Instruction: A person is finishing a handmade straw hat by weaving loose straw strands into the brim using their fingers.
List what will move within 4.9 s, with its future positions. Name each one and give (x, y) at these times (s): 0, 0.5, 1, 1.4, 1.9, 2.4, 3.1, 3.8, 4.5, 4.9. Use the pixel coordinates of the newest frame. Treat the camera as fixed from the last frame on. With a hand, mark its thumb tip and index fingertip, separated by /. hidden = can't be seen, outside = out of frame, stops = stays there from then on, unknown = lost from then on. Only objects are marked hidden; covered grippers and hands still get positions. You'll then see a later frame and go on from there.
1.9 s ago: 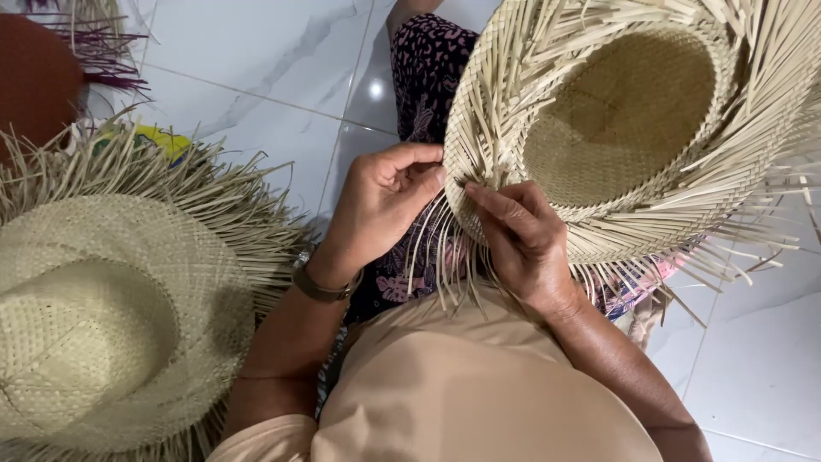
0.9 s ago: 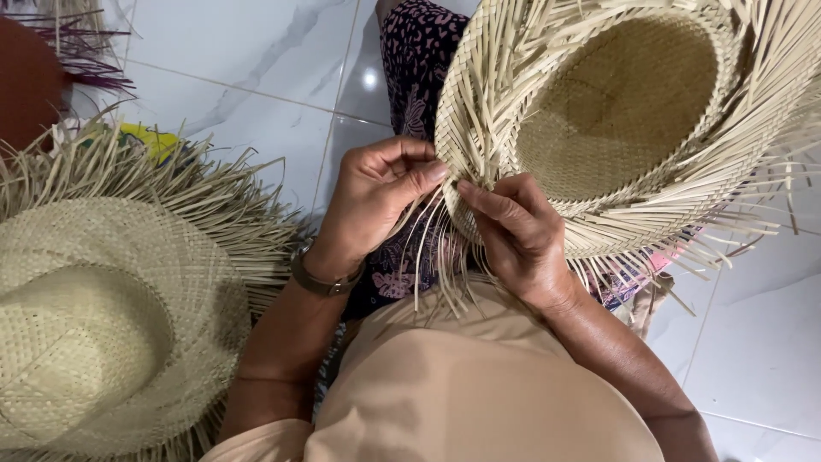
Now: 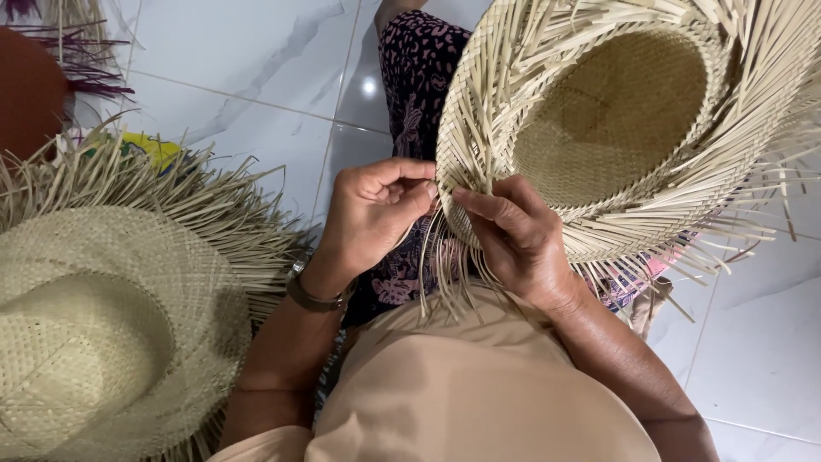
left hand: (431, 197)/(440, 168) outside/(376, 451) (415, 186)/(424, 183) (411, 180)/(425, 175) (407, 198)/(409, 193) (412, 184)/(415, 178) (415, 174)/(417, 169) (431, 203)/(419, 222) (434, 183)/(434, 182) (438, 178)/(432, 171)
right hand: (470, 209)/(458, 194) (455, 202)/(449, 193) (462, 202)/(452, 190) (460, 198)/(450, 186) (456, 200)/(448, 190) (453, 202)/(450, 193) (454, 202)/(446, 189) (457, 210)/(447, 192) (481, 219)/(446, 182) (500, 240)/(461, 201)

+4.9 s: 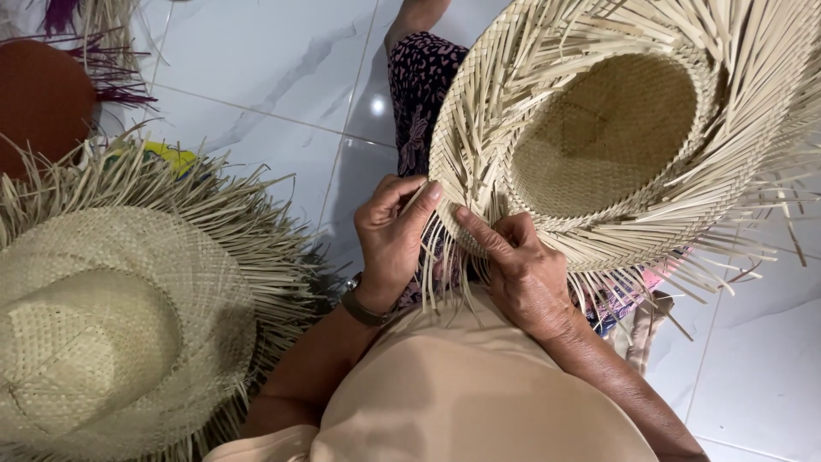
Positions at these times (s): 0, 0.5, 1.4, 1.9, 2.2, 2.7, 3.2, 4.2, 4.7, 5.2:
left hand: (440, 187)/(435, 180) (430, 181)/(433, 188) (434, 191)/(426, 198) (436, 190)/(436, 183) (439, 189)/(434, 177) (436, 193)/(437, 182) (430, 205)/(439, 184) (395, 201)/(407, 190) (424, 218)/(434, 216) (419, 195)/(419, 187)
right hand: (501, 248)/(462, 210) (497, 248)/(462, 211) (523, 266)/(505, 249) (482, 227)/(463, 207) (480, 224)/(458, 206) (481, 225)/(464, 206) (478, 225)/(459, 205) (457, 219)/(451, 210) (460, 212)/(455, 202) (458, 214)/(453, 203)

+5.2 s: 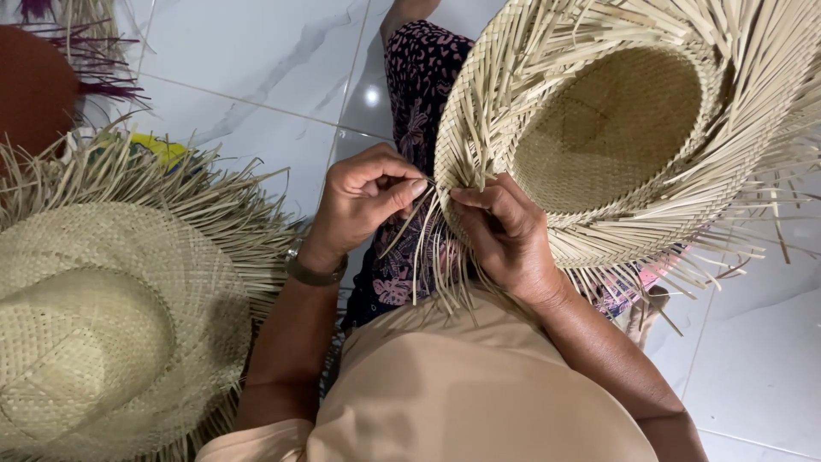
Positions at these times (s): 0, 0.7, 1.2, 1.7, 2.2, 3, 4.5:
unfinished woven straw hat: (608, 130) (609, 129) (613, 124) (609, 136) (599, 149) (604, 156) (609, 131)
left hand: (420, 188)/(419, 180) (447, 177)/(432, 160) (469, 200)/(455, 211) (445, 189)/(443, 192) (437, 191)/(435, 192) (438, 204)/(435, 214) (439, 187)/(433, 177)
right hand: (459, 207)/(455, 197) (460, 208)/(455, 192) (465, 213)/(464, 201) (480, 221)/(452, 193) (499, 243)/(466, 213) (493, 248)/(472, 219) (478, 228)/(459, 208)

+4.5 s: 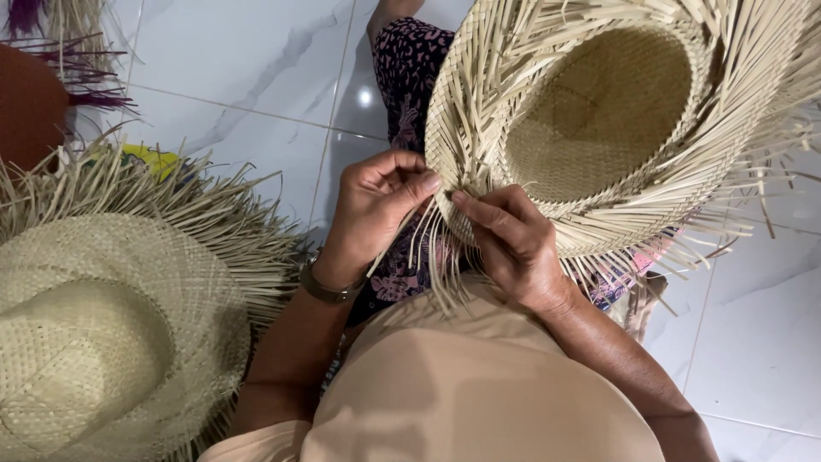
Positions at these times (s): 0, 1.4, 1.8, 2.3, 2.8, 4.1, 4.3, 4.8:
left hand: (436, 178)/(430, 169) (427, 201)/(433, 176) outside (418, 175)/(427, 170) (394, 316)/(334, 274) (394, 272)/(412, 279) (378, 231)/(392, 233) (414, 209)/(423, 202)
right hand: (475, 217)/(456, 198) (467, 209)/(456, 197) (458, 199)/(452, 192) stops

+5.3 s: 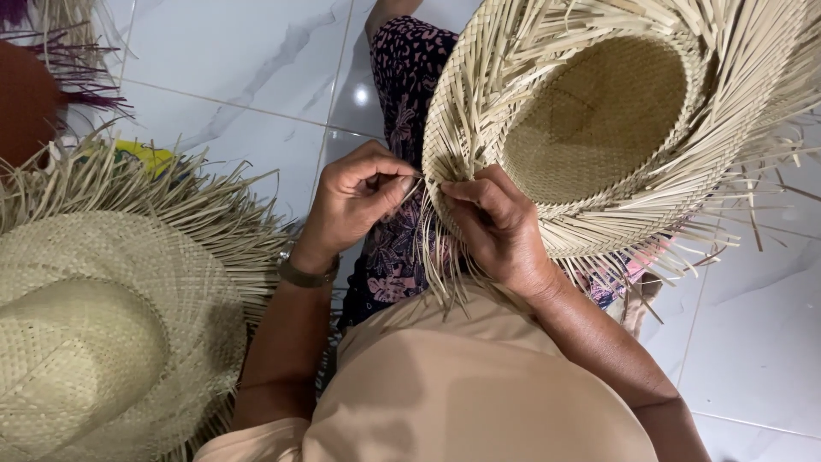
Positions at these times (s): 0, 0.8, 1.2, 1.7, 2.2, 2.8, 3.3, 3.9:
left hand: (408, 182)/(412, 173) (415, 182)/(416, 174) (387, 163)/(388, 147) (438, 177)/(435, 181) (427, 173)/(427, 174) (423, 178)/(421, 175) (429, 158)/(424, 174) (424, 173)/(427, 171)
right hand: (451, 201)/(446, 189) (450, 203)/(443, 191) (456, 202)/(441, 184) (451, 205)/(444, 186) (489, 236)/(456, 203) (499, 236)/(468, 207) (492, 229)/(465, 202) (465, 220)/(444, 201)

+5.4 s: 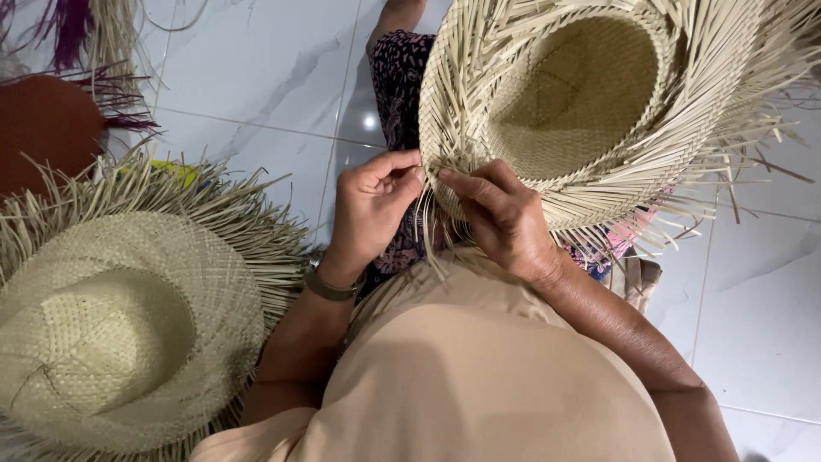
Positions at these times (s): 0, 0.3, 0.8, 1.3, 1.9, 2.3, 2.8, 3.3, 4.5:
left hand: (420, 176)/(424, 155) (424, 177)/(426, 155) (398, 251)/(412, 224) (407, 159)/(418, 150) (367, 207)/(363, 206) (407, 174)/(415, 172) (403, 158)/(404, 153) (410, 157)/(406, 153) (419, 164)/(419, 162)
right hand: (468, 193)/(444, 177) (474, 185)/(452, 176) (448, 171)/(439, 165) (443, 174)/(436, 166) (446, 172)/(437, 164) (443, 173)/(436, 167) (443, 172)/(435, 164) (441, 175)/(433, 165) (491, 204)/(455, 176)

